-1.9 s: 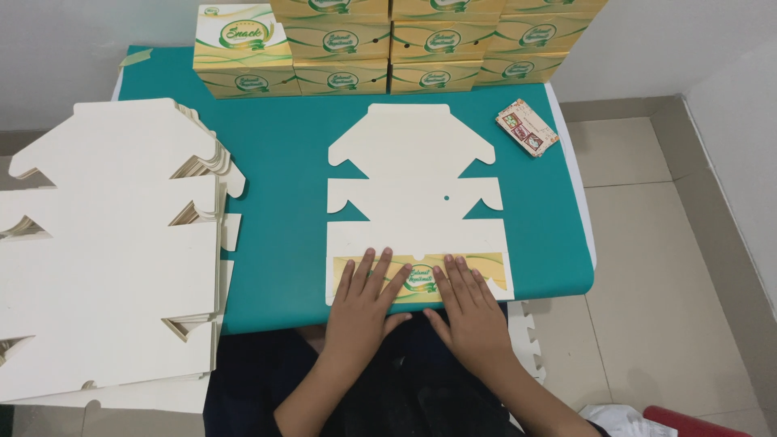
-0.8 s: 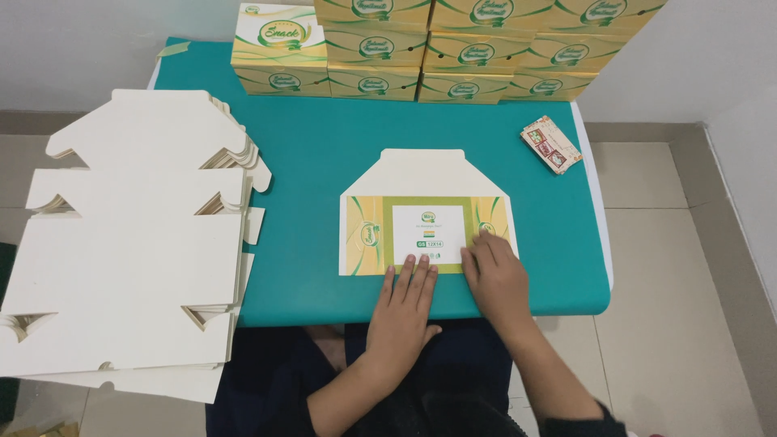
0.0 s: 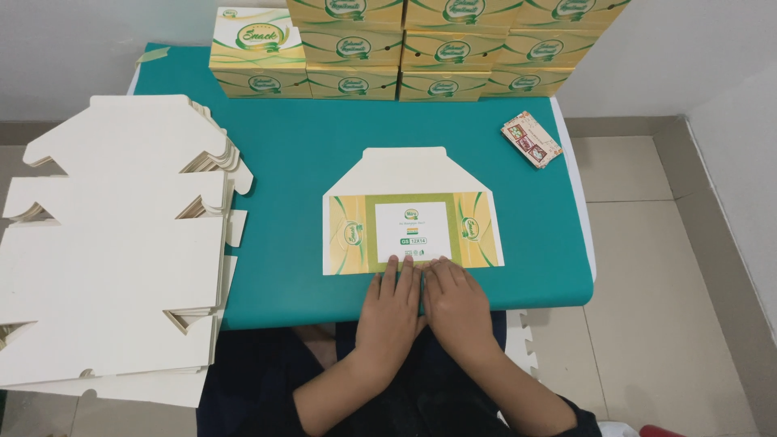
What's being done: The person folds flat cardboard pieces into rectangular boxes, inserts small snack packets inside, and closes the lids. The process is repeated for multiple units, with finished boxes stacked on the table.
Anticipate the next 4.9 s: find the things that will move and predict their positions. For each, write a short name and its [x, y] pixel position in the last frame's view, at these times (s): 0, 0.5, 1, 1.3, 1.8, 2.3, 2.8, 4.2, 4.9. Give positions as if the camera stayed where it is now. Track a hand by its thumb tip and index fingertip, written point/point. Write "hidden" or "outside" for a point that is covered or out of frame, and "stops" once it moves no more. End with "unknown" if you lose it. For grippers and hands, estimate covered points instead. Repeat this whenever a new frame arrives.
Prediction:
yellow and white cardboard snack box: [412, 218] [413, 217] [412, 219] [413, 221] [435, 233] [433, 207] [426, 209] [427, 211] [437, 197]
left hand: [430, 314]/[419, 265] [395, 318]/[374, 269] [392, 310]/[372, 272] [359, 271]/[316, 232] [346, 291]/[342, 264] [352, 226]/[314, 191] [423, 318]/[406, 270] [379, 319]/[340, 274] [381, 310]/[344, 268]
right hand: [425, 280]/[426, 269] [395, 291]/[387, 271] [481, 276]/[482, 260] [480, 278]/[508, 250] [526, 284]/[532, 283] [451, 279]/[445, 259] [414, 286]/[411, 271] [508, 277]/[496, 272] [503, 203]/[500, 189]

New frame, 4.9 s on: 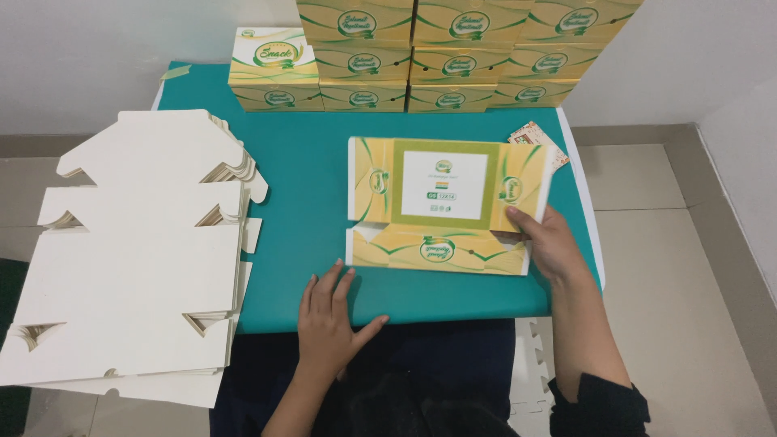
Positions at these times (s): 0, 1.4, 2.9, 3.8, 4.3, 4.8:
yellow and white cardboard snack box: [443, 205] [435, 235] [433, 229] stops
left hand: [388, 315]/[353, 274] [329, 291]/[333, 268] [344, 310]/[347, 273] [362, 302]/[355, 271] [415, 298]/[419, 267] [434, 299]/[429, 267]
right hand: [508, 211]/[505, 198] [360, 336]/[363, 288] [399, 284]/[395, 265] [420, 288]/[411, 271] [432, 296]/[422, 274] [461, 315]/[457, 281]

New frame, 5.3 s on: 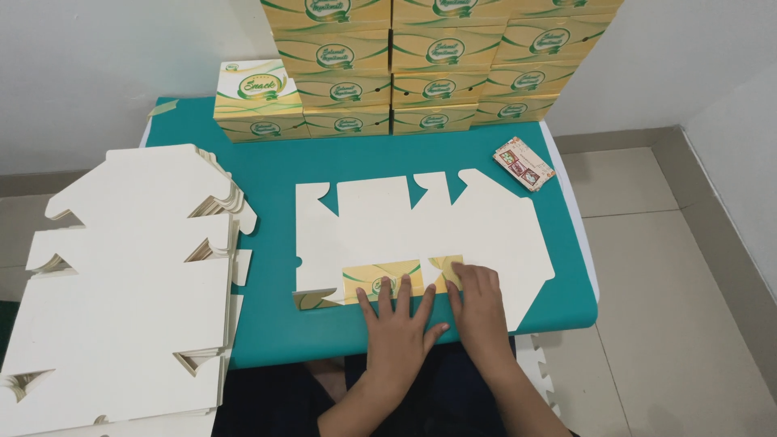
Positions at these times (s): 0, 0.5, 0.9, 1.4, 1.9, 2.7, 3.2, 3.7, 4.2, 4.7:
yellow and white cardboard snack box: [426, 242] [425, 243] [424, 240] [424, 238] [423, 238] [422, 237] [409, 264] [413, 274] [410, 260] [412, 258]
left hand: [448, 326]/[431, 286] [449, 360]/[444, 284] [450, 353]/[439, 283] [483, 355]/[464, 283] [491, 353]/[469, 283] [486, 347]/[472, 285] [433, 384]/[424, 337] [388, 358]/[371, 320] [374, 380]/[379, 372] [375, 371]/[377, 363]
right hand: [449, 283]/[453, 267] [455, 307]/[448, 289] [482, 332]/[487, 288] [510, 289]/[516, 260] [492, 278]/[495, 269] [541, 288]/[532, 279] [529, 327]/[520, 312] [421, 396]/[416, 388] [424, 372]/[415, 368] [399, 365]/[403, 363]

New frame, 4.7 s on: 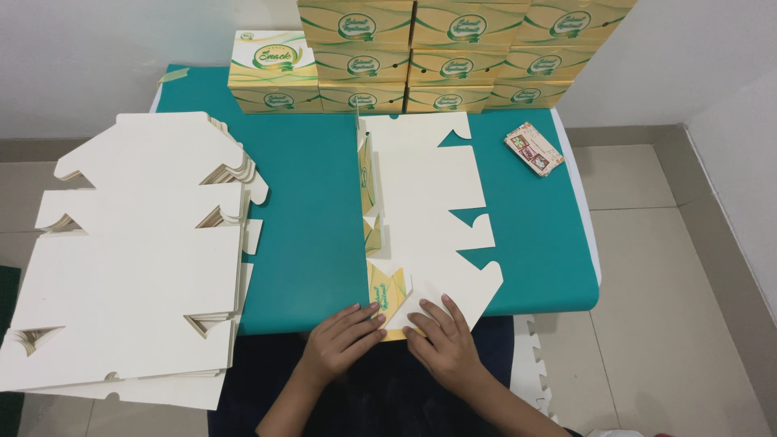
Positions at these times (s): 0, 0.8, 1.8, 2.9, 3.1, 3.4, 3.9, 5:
yellow and white cardboard snack box: [422, 232] [424, 230] [420, 270] [436, 241] [435, 239] [435, 238] [438, 238] [439, 231]
left hand: [381, 338]/[385, 331] [378, 333]/[377, 332] [290, 304]/[290, 288] [330, 293]/[326, 269] [331, 303]/[324, 269] [338, 300]/[323, 269] [340, 299]/[321, 269] [437, 329]/[406, 268]
right hand: [404, 335]/[409, 333] [452, 331]/[454, 330] [412, 372]/[406, 355] [349, 289]/[340, 276] [389, 292]/[373, 278] [392, 304]/[378, 283] [420, 319]/[416, 277] [425, 261]/[429, 234]

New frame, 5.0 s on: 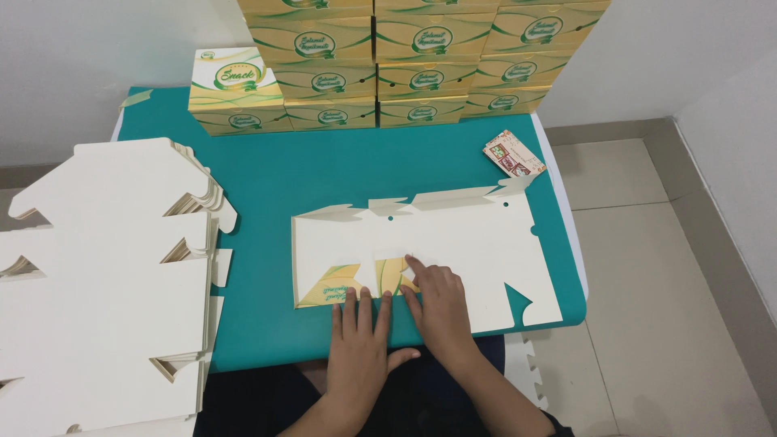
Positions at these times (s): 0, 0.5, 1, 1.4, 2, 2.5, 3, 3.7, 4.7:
yellow and white cardboard snack box: [418, 252] [418, 253] [417, 253] [418, 251] [416, 249] [415, 246] [415, 246] [415, 245] [401, 255]
left hand: [421, 354]/[385, 292] [422, 358]/[386, 293] [420, 358]/[386, 291] [415, 349]/[389, 290] [419, 357]/[386, 292] [430, 358]/[387, 293] [462, 350]/[442, 284] [474, 341]/[443, 283] [485, 352]/[486, 297]
right hand: [404, 286]/[407, 257] [423, 304]/[413, 289] [414, 305]/[402, 292] [399, 315]/[392, 294] [471, 314]/[470, 279] [463, 266]/[476, 246] [469, 293]/[462, 279] [471, 293]/[466, 283] [533, 330]/[532, 300]

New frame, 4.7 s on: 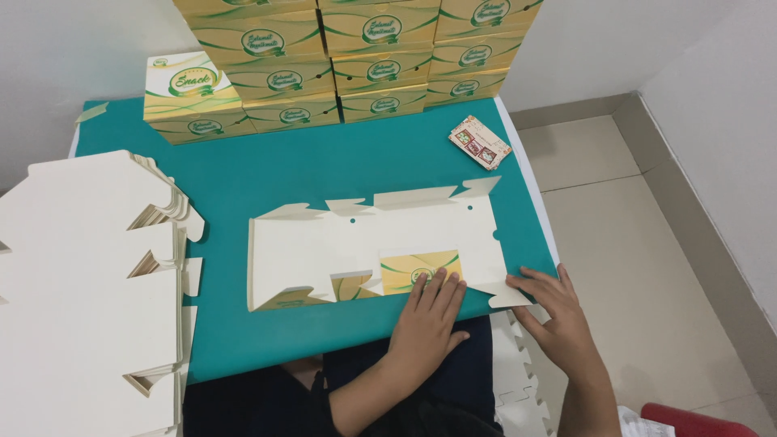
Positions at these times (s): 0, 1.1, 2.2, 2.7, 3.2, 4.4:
yellow and white cardboard snack box: [378, 248] [366, 228] [354, 203] [352, 202] [351, 204] [359, 200]
left hand: [468, 336]/[464, 281] [405, 259]/[410, 252] [408, 238]/[406, 230] [413, 242]/[408, 231] [417, 243]/[412, 220] [380, 243]/[385, 237]
right hand: [512, 310]/[508, 280] [486, 264]/[477, 260] [456, 229]/[438, 220] [444, 235]/[425, 221] [429, 237]/[423, 216] [430, 240]/[423, 219]

